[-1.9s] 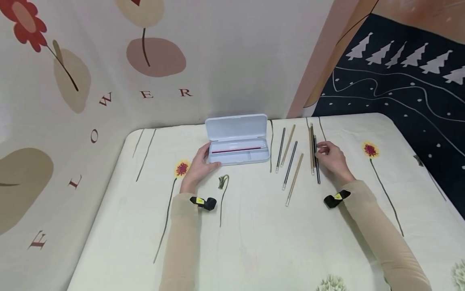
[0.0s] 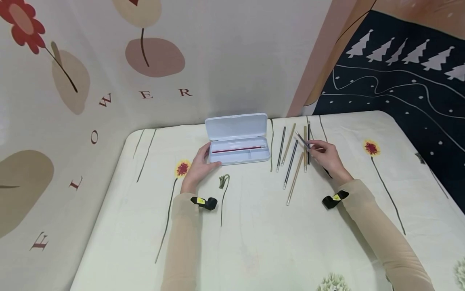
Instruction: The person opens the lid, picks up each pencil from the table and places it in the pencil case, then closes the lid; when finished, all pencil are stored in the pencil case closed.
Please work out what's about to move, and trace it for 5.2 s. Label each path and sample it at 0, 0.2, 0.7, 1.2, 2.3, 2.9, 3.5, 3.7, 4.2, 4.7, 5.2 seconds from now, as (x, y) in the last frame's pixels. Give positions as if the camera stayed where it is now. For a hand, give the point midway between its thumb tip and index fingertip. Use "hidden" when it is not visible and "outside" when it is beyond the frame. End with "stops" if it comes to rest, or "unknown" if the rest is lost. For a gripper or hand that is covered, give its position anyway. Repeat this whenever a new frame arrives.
dark blue pencil: (313, 154) (308, 153) (295, 150) (283, 151) (264, 148) (245, 144) (240, 146) stops
right hand: (304, 145) (299, 146) (288, 148) (277, 149) (256, 146) (238, 142) (231, 145) (228, 146) (230, 147) (239, 144) (250, 143)

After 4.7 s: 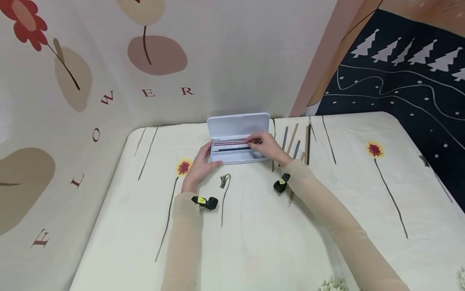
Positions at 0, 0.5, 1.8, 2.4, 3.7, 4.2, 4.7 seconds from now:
right hand: (241, 144) (252, 143) (288, 140) (302, 141) (304, 141) stops

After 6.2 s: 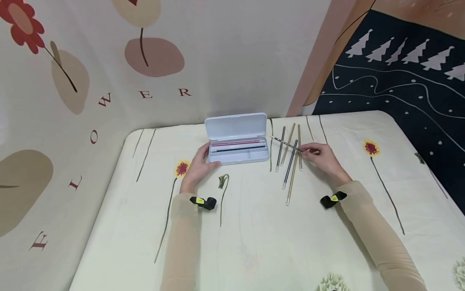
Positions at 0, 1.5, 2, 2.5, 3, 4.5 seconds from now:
black pencil: (288, 145) (260, 145) (243, 148) (238, 147) stops
right hand: (296, 150) (267, 147) (253, 148) (243, 145) (242, 142) (264, 145)

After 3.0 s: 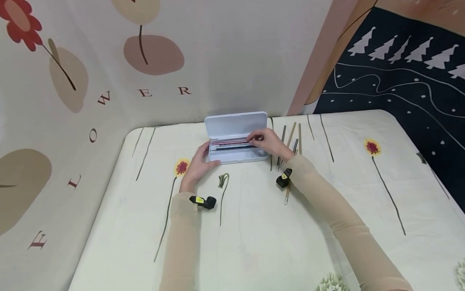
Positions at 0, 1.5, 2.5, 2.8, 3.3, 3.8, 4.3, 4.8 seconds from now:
right hand: (242, 142) (265, 145) (292, 142) (296, 142) stops

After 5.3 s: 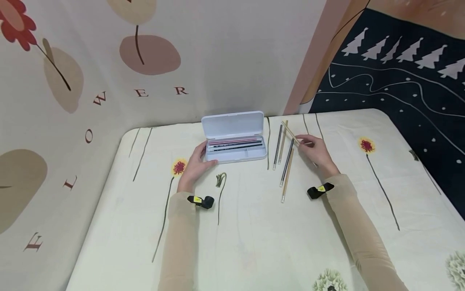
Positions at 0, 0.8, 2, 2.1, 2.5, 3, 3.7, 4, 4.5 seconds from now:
tan pencil: (299, 144) (287, 142) (255, 144) (253, 144) (243, 144) (235, 144) (233, 147) stops
right hand: (293, 141) (281, 140) (254, 145) (252, 145) (244, 144) (234, 144) (229, 146) stops

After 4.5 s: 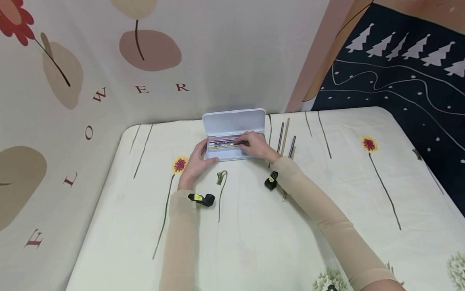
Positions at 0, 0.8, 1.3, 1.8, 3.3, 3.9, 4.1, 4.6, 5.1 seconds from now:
tan pencil: (284, 195) (284, 195) (284, 195) (284, 195) (295, 178) (290, 174) (288, 174) (286, 174) (281, 168)
right hand: (231, 143) (242, 143) (256, 144) (271, 145) (290, 163) (291, 163) (291, 165) (290, 165) (289, 162)

